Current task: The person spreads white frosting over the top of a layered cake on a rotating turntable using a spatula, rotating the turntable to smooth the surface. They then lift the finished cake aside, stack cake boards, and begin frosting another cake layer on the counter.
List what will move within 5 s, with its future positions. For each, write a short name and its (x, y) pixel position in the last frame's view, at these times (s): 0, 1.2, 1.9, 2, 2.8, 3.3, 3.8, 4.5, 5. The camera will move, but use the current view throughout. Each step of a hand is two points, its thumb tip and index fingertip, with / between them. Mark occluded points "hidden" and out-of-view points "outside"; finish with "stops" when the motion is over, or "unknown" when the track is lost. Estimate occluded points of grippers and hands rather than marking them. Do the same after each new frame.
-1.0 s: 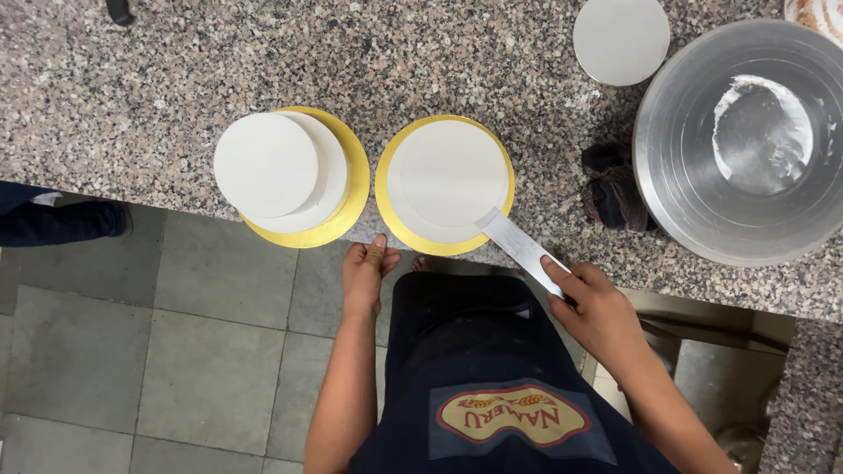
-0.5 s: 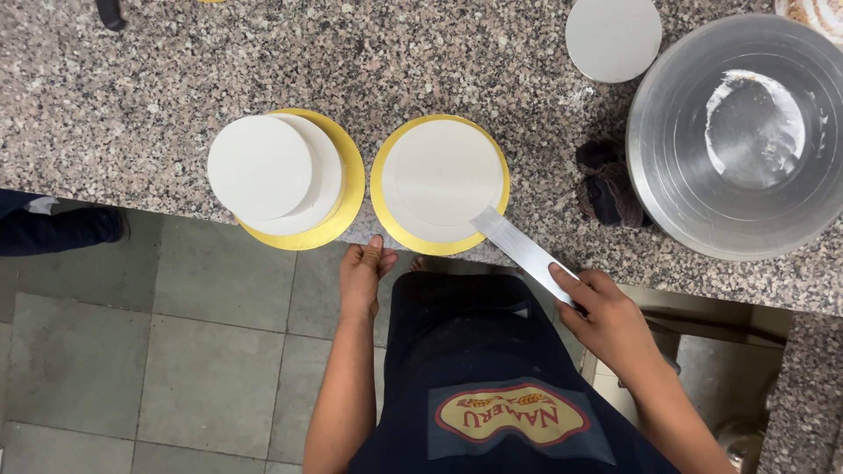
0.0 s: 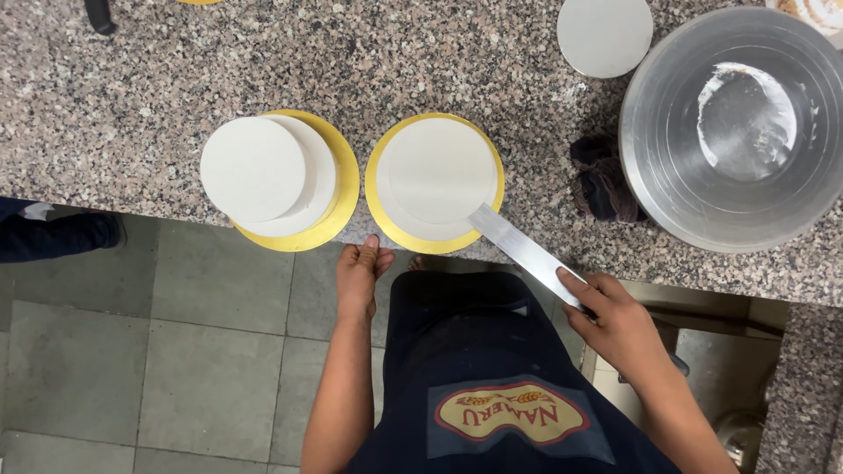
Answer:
long metal spatula with black handle: (551, 274) (625, 234) (695, 218) (704, 223) (723, 246) (792, 243) (820, 235) (842, 286) (833, 291)
round metal cake turntable: (743, 128) (743, 128) (743, 128) (743, 128) (743, 128) (743, 128) (721, 161) (719, 177) (721, 177)
left hand: (372, 237)/(377, 250) (372, 240)/(378, 249) (386, 254)/(392, 251) (386, 257)/(388, 251) (359, 248)/(373, 255) (524, 299)/(524, 305) (572, 170)/(583, 172) (675, 336)/(667, 310) (641, 278)/(622, 257)
right hand: (565, 311)/(561, 273) (628, 295)/(647, 257) (657, 285)/(691, 249) (658, 294)/(691, 258) (691, 305)/(724, 265) (784, 308)/(825, 265) (807, 287)/(840, 261) (821, 308)/outside (816, 314)/(837, 285)

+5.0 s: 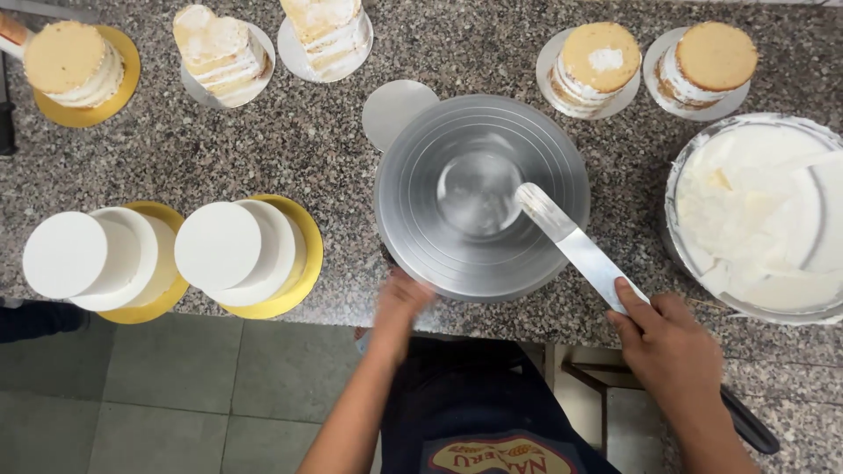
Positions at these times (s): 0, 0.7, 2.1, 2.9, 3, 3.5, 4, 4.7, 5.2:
long metal spatula with black handle: (619, 290) (613, 294) (573, 289) (613, 279) (623, 253) (592, 216) (617, 200) (632, 195) (633, 187)
round metal cake turntable: (482, 196) (486, 200) (489, 197) (485, 193) (485, 193) (478, 201) (483, 192) (492, 186) (491, 167)
dark wiping cloth: (386, 255) (386, 255) (386, 255) (422, 234) (426, 232) (448, 219) (532, 272) (516, 265) (550, 184)
left hand: (444, 293)/(440, 279) (460, 316)/(453, 304) (492, 353)/(496, 324) (448, 261)/(430, 222) (451, 258)/(426, 219) (453, 236)/(410, 184) (530, 289)/(548, 221) (513, 273)/(524, 219) (552, 206)/(558, 146)
right hand: (611, 314)/(620, 284) (602, 316)/(611, 285) (563, 313)/(567, 281) (589, 309)/(595, 303) (593, 280)/(591, 280) (567, 232)/(575, 208) (579, 217)/(577, 199) (589, 213)/(587, 193) (585, 199)/(586, 176)

